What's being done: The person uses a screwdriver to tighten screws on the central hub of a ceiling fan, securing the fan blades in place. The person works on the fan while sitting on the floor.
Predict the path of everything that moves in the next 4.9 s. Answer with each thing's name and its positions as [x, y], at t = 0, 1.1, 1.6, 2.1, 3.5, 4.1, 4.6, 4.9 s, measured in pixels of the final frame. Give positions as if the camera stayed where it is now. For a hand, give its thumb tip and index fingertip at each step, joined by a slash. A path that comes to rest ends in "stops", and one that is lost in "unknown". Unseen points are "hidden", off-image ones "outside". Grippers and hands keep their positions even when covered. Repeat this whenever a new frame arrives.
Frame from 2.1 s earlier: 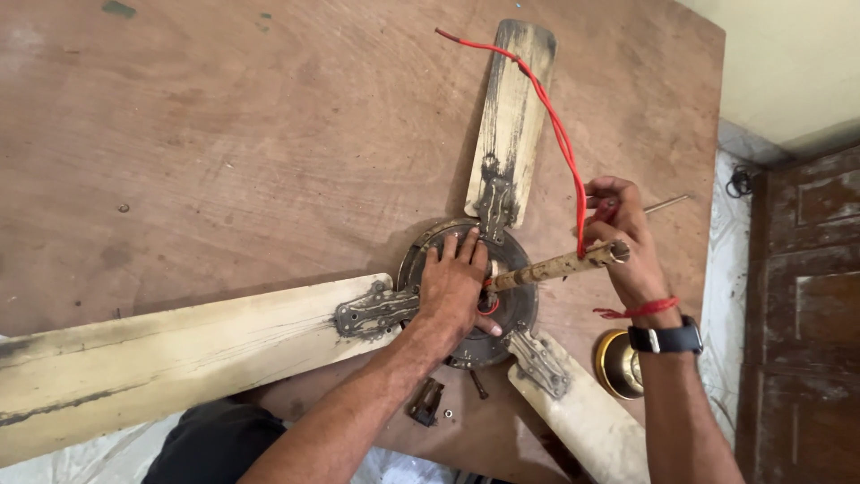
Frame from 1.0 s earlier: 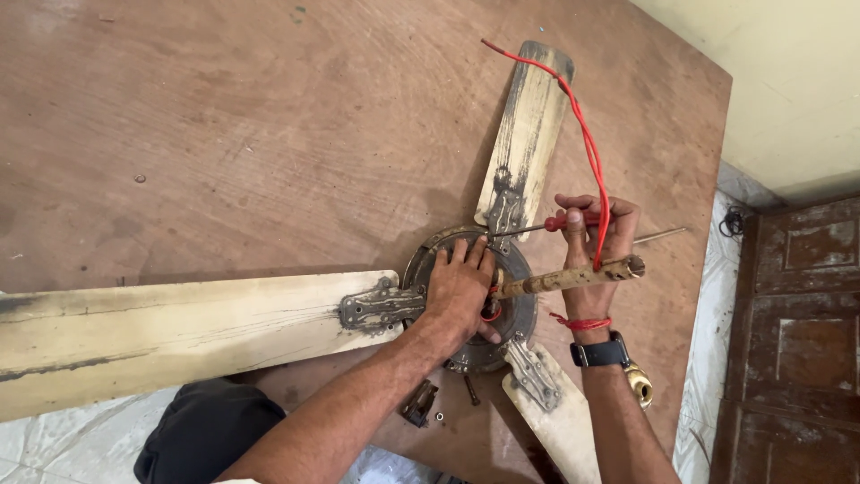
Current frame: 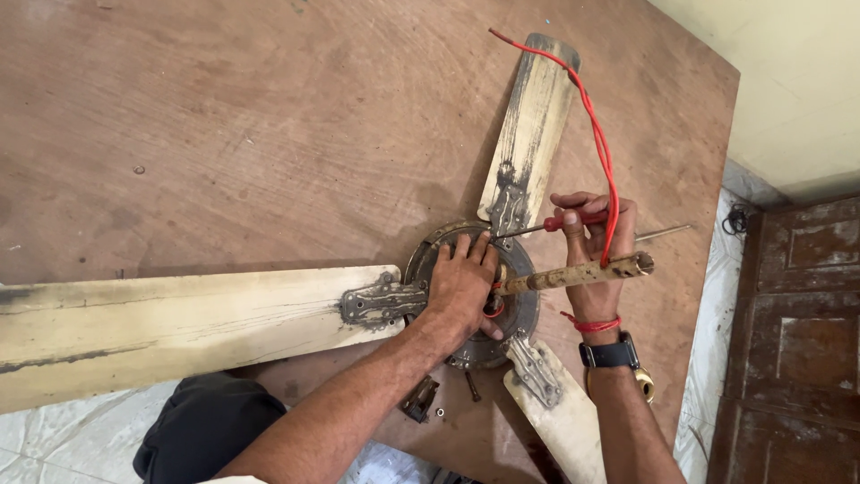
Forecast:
red-handled screwdriver: [552, 223] [543, 220] [542, 220] [542, 220] [539, 236] [538, 226] stops
right hand: [566, 209]/[586, 210] [563, 217]/[579, 185] [564, 216]/[579, 185] [563, 215]/[577, 187] [555, 244]/[583, 228] [564, 232]/[590, 205] [571, 233]/[596, 218] [566, 230]/[589, 218]

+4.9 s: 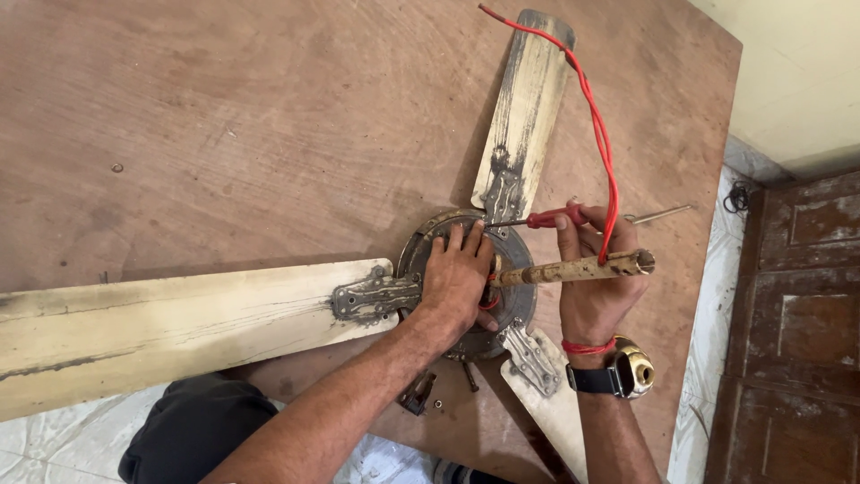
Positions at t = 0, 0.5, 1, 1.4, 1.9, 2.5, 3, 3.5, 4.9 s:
right hand: [563, 222]/[587, 210] [558, 224]/[576, 215] [561, 222]/[582, 209] [576, 213]/[597, 208] stops

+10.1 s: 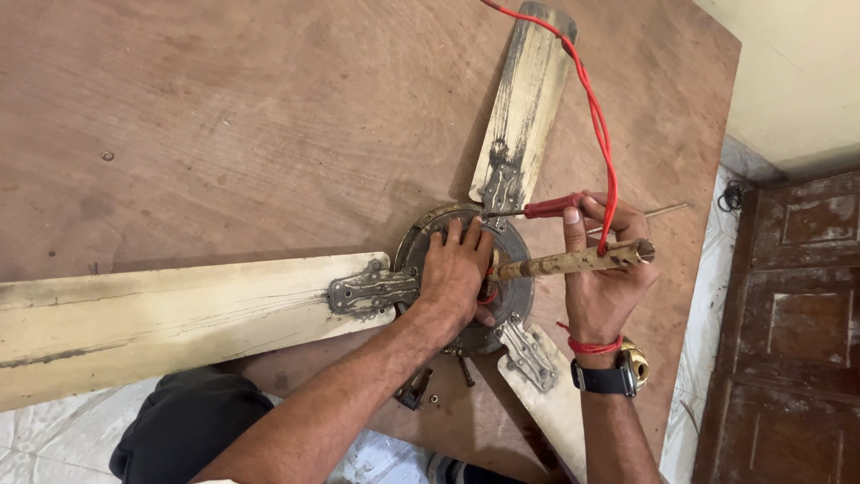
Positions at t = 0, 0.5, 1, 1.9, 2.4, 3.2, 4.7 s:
right hand: [571, 212]/[586, 210] [571, 211]/[596, 202] [574, 211]/[598, 205] [574, 211]/[595, 204] [581, 207]/[599, 200] [581, 208]/[600, 205] [583, 207]/[606, 212]

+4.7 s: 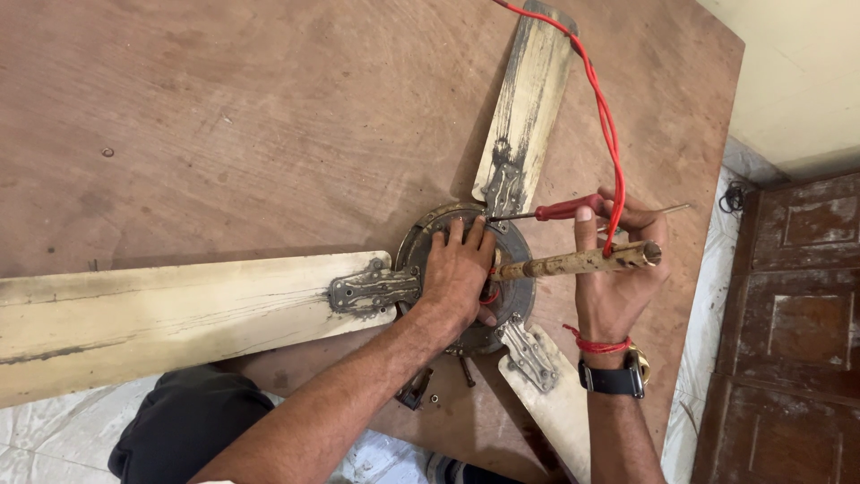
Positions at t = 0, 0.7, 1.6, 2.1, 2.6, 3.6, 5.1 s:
right hand: [586, 209]/[610, 214] [593, 212]/[610, 218] [574, 213]/[595, 216] [578, 210]/[595, 207] stops

